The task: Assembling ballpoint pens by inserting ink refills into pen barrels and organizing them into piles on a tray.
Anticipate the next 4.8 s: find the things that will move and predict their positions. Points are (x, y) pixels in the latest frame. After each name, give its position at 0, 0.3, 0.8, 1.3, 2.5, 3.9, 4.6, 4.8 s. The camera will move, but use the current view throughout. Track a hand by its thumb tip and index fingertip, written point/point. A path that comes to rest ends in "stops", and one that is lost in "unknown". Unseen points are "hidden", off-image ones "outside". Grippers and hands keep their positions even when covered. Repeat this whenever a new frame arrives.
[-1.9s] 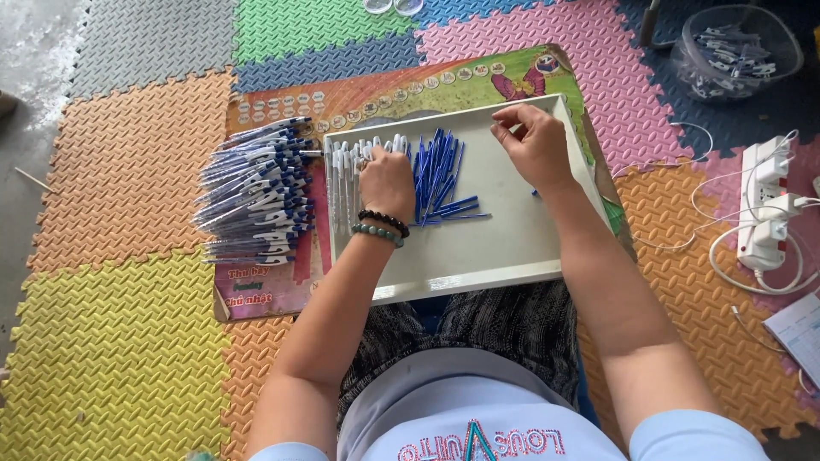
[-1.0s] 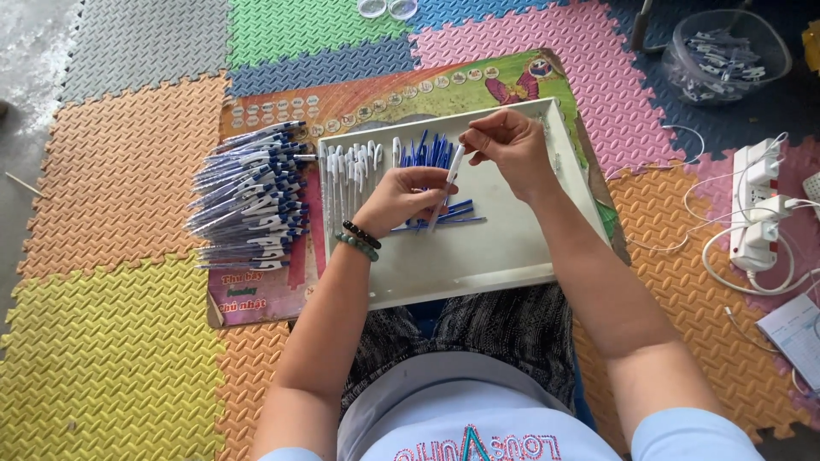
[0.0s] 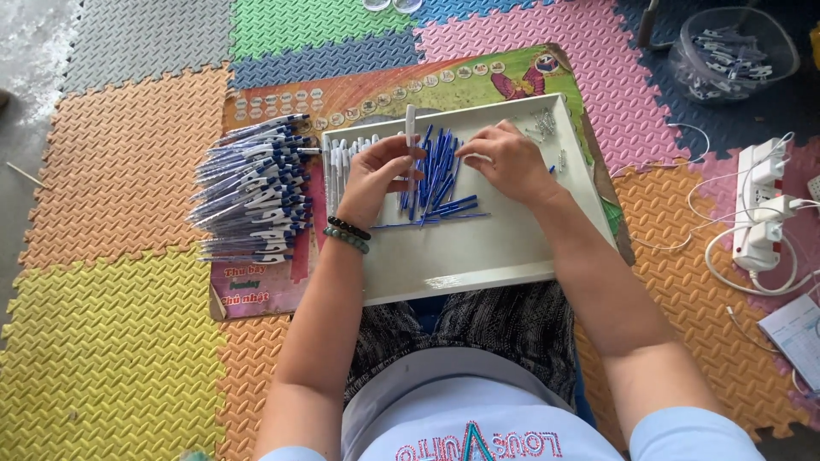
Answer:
clear pen barrel with white clip: (411, 158) (417, 159) (435, 173) (446, 186) (424, 162) (437, 187) (446, 186) (446, 187)
blue ink refill: (455, 174) (449, 183) (493, 121) (496, 121) hidden hidden hidden hidden
blue pen plunger: hidden hidden hidden hidden (461, 199) (475, 142) (468, 135) (466, 139)
left hand: (408, 159)/(413, 138) (414, 162)/(417, 142) (432, 180)/(439, 162) (442, 193)/(452, 177) (419, 168)/(422, 141) (428, 198)/(444, 161) (442, 202)/(452, 170) (443, 201)/(452, 169)
right hand: (464, 159)/(458, 154) (461, 160)/(465, 155) (530, 92)/(536, 80) (534, 86)/(535, 78) (458, 201)/(466, 195) (472, 132)/(474, 130) (469, 135)/(471, 118) (466, 140)/(469, 126)

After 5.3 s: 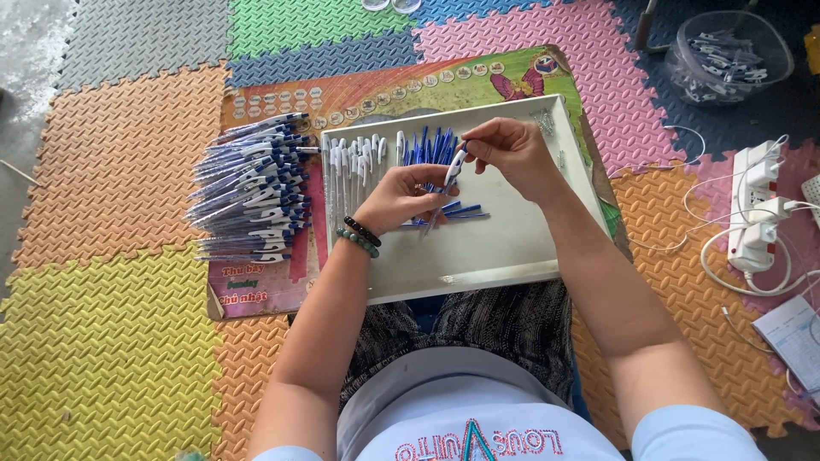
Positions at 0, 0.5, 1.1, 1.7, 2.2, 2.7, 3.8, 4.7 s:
clear pen barrel with white clip: (445, 190) (444, 191) (444, 192) (443, 189) (298, 176) hidden hidden hidden
clear pen barrel with white clip: (400, 156) (400, 156) (400, 156) (400, 156) (400, 156) (400, 156) (409, 149) (445, 184)
left hand: (443, 202)/(453, 171) (442, 203)/(452, 172) (441, 203)/(451, 175) (438, 201)/(451, 169) (302, 180)/(316, 164) (241, 213)/(248, 197) (406, 169)/(404, 159) (440, 199)/(449, 171)
right hand: (467, 145)/(466, 139) (469, 150)/(466, 144) (468, 152)/(464, 147) (469, 150)/(467, 147) (490, 134)/(486, 122) (515, 107)/(514, 109) (527, 143)/(525, 142) (469, 128)/(477, 119)

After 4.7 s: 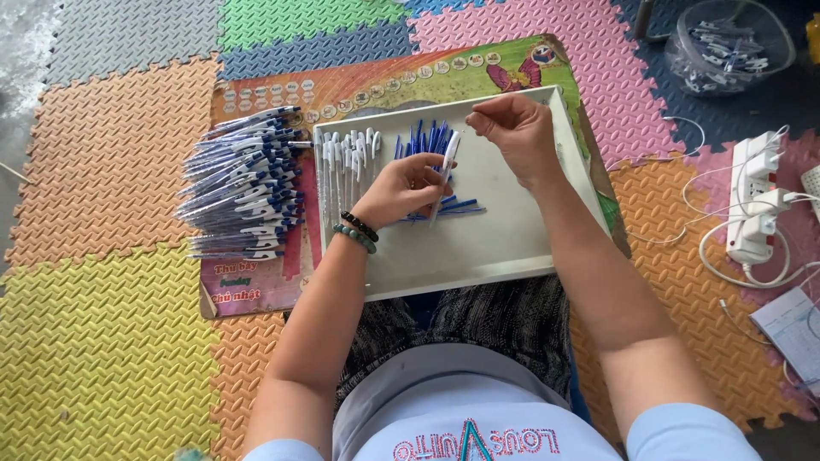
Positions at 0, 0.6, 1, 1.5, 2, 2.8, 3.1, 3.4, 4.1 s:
clear pen barrel with white clip: (443, 177) (439, 169) (397, 128) (412, 136) (432, 159) (447, 186) (447, 188) (448, 182) (415, 157)
blue ink refill: hidden hidden hidden hidden (452, 167) (501, 117) (492, 128) (472, 138) hidden
left hand: (439, 192)/(448, 163) (434, 186)/(442, 153) (399, 148)/(399, 112) (416, 158)/(412, 128) (432, 182)/(432, 153) (438, 203)/(453, 177) (439, 205)/(453, 179) (439, 206)/(451, 175) (418, 167)/(423, 140)
right hand: (468, 119)/(476, 110) (465, 127)/(459, 124) (420, 213)/(421, 209) (420, 204)/(421, 198) (436, 179)/(448, 164) (536, 85)/(546, 72) (522, 92)/(531, 79) (477, 119)/(485, 103) (532, 118)/(533, 113)

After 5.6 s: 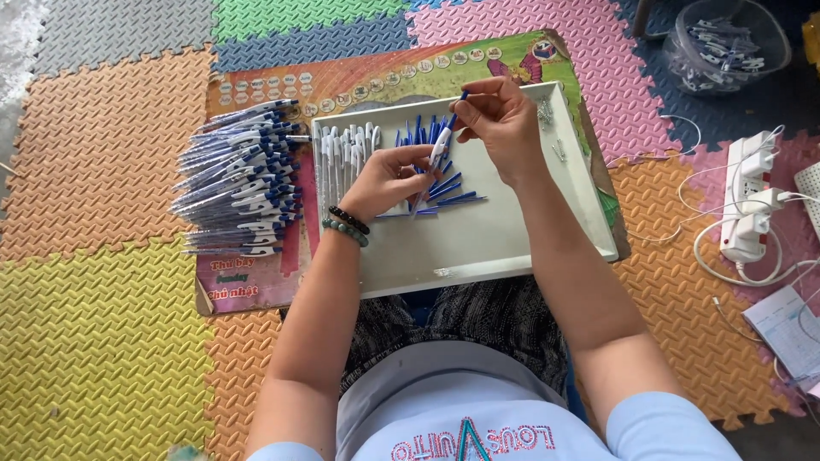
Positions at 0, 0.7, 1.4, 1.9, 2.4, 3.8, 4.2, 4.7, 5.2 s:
clear pen barrel with white clip: (430, 169) (428, 171) (437, 170) (443, 175) (434, 162) (430, 165) (429, 164) (278, 135) (238, 149)
left hand: (429, 181)/(438, 151) (431, 180)/(439, 152) (439, 185)/(448, 158) (444, 188)/(452, 161) (433, 176)/(442, 150) (431, 172)/(436, 146) (428, 169)/(435, 145) (294, 140)/(311, 113) (211, 171)/(236, 144)
right hand: (458, 109)/(464, 90) (459, 114)/(459, 95) (453, 114)/(454, 93) (456, 108)/(452, 92) (466, 107)/(465, 95) (459, 116)/(464, 127) (459, 115)/(457, 122) (470, 106)/(465, 103) (468, 106)/(465, 106)

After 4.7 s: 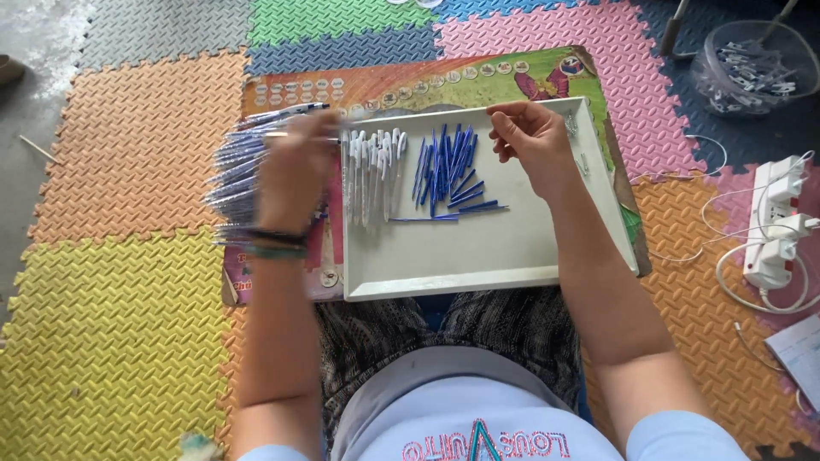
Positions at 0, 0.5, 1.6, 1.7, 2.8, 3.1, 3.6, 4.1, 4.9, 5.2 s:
clear pen barrel with white clip: (307, 134) (266, 147) hidden hidden hidden hidden hidden hidden hidden hidden
clear pen barrel with white clip: hidden hidden hidden hidden (386, 171) (379, 169) (451, 180) (453, 185) (447, 181) (411, 143)
left hand: (323, 140)/(341, 115) (240, 166)/(265, 141) (391, 182)/(373, 173) (391, 182)/(376, 174) (384, 181)/(374, 168) (379, 177)/(373, 159) (457, 177)/(458, 149) (461, 186)/(462, 155) (454, 183)/(456, 148) (409, 135)/(394, 90)
right hand: (497, 115)/(491, 112) (495, 115)/(491, 115) (578, 169)/(575, 161) (578, 169)/(573, 161) (488, 143)/(491, 134) (487, 131)/(493, 126) (487, 125)/(492, 116) (475, 135)/(482, 131) (468, 143)/(467, 140) (434, 207)/(435, 204)

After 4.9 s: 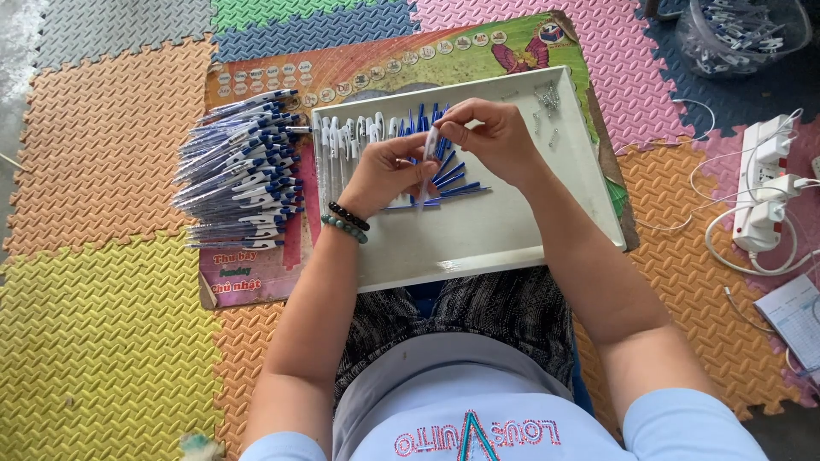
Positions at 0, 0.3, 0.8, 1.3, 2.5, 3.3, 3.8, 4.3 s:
clear pen barrel with white clip: (425, 168) (384, 131) (387, 132) (426, 169) (439, 171) (416, 154) (421, 164) (426, 170)
blue ink refill: (410, 206) (410, 206) (448, 156) (497, 90) (473, 112) hidden hidden hidden
blue pen plunger: hidden hidden hidden (459, 150) (459, 150) (459, 150) (468, 129) (463, 116)
blue ink refill: (461, 193) (459, 201) (454, 214) (478, 221) stops
left hand: (432, 170)/(432, 133) (381, 123)/(362, 77) (390, 126)/(386, 97) (433, 169)/(435, 135) (440, 193)/(445, 142) (422, 164)/(406, 102) (425, 167)/(420, 125) (429, 180)/(432, 134)
right hand: (443, 127)/(442, 124) (414, 196)/(414, 192) (442, 182)/(435, 176) (515, 74)/(505, 72) (470, 107)/(489, 74) (474, 137)/(475, 131) (462, 137)/(465, 127) (472, 99)/(468, 102)

